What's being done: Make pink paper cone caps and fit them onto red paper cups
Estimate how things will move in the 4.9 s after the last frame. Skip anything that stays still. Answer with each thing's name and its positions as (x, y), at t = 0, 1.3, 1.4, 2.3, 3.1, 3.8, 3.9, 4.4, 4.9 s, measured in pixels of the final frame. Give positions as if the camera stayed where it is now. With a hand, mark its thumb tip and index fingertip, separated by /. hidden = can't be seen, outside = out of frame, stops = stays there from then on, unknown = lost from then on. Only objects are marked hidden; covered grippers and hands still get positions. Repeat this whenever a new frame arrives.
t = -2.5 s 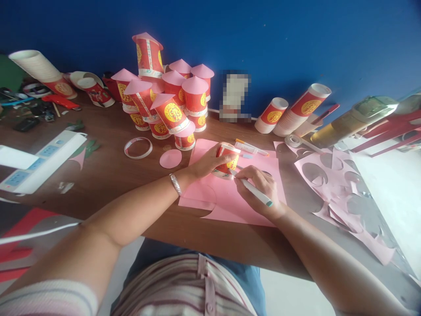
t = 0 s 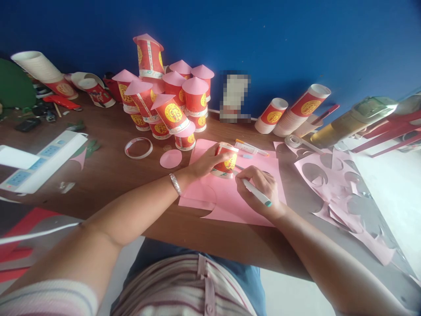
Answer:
left hand: (236, 154)/(233, 154) (236, 153)/(234, 153) (235, 153)/(235, 152) (229, 148)/(233, 142) unknown
right hand: (245, 176)/(241, 182) (242, 178)/(239, 184) (241, 179)/(239, 186) (237, 185)/(236, 188) (235, 184)/(235, 188) (237, 182)/(237, 186) (237, 182)/(237, 186) (237, 181)/(237, 186) (242, 177)/(242, 182)

